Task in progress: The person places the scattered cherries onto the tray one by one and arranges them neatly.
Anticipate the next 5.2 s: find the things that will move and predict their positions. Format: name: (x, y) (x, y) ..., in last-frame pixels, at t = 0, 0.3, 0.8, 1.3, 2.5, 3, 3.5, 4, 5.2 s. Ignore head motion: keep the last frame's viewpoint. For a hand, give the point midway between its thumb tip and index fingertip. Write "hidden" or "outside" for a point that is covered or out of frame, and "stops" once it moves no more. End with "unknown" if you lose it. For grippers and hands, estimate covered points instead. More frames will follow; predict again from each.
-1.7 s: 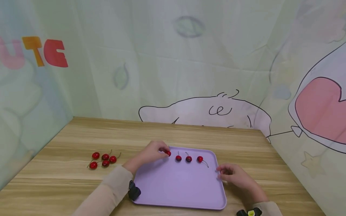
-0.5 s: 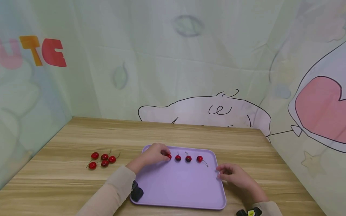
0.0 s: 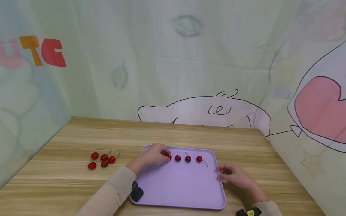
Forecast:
red cherry: (104, 157) (104, 157) (104, 157) (104, 157) (104, 157) (105, 157) (105, 157) (105, 157) (126, 144)
left hand: (164, 156) (164, 156) (160, 149) (137, 138) (101, 146) (102, 152) (101, 154) (102, 154) (123, 142)

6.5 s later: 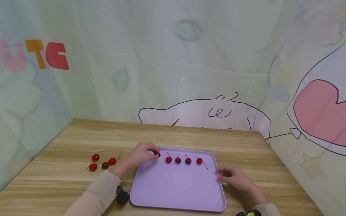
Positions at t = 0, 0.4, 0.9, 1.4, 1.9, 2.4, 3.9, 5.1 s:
left hand: (153, 153) (153, 156) (153, 158) (152, 158) (153, 158) (149, 149) (93, 153) (92, 155)

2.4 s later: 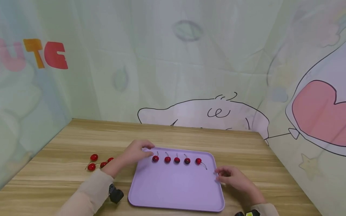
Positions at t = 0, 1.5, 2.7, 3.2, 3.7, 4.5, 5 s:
red cherry: (94, 157) (94, 158) (95, 157) (94, 151) (108, 146) (144, 150) (169, 159)
left hand: (148, 149) (92, 152) (91, 155) (90, 150) (104, 146) (142, 151) (166, 159)

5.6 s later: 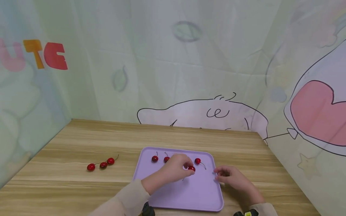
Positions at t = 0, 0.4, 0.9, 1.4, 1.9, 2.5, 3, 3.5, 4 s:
red cherry: (191, 169) (200, 175) (202, 177) stops
left hand: (187, 169) (195, 174) (196, 177) (197, 179) (197, 178) (192, 166) (167, 151) (138, 144) (114, 149)

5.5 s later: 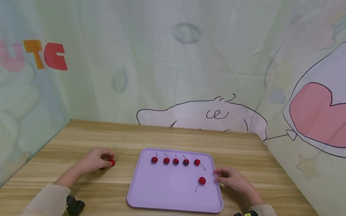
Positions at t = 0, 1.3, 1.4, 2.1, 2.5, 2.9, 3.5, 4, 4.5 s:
red cherry: (111, 163) (132, 155) (137, 156) (165, 163) (178, 171) (185, 177) (187, 180) stops
left hand: (109, 160) (128, 155) (133, 155) (160, 164) (172, 171) (179, 176) (180, 179) stops

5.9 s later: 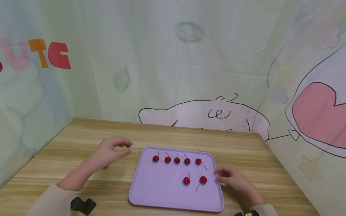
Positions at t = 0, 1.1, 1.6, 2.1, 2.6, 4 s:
dark red cherry: hidden (105, 163) (105, 164) (106, 163) (112, 160) (164, 168)
left hand: (127, 147) (101, 162) (102, 164) (103, 163) (109, 160) (159, 167)

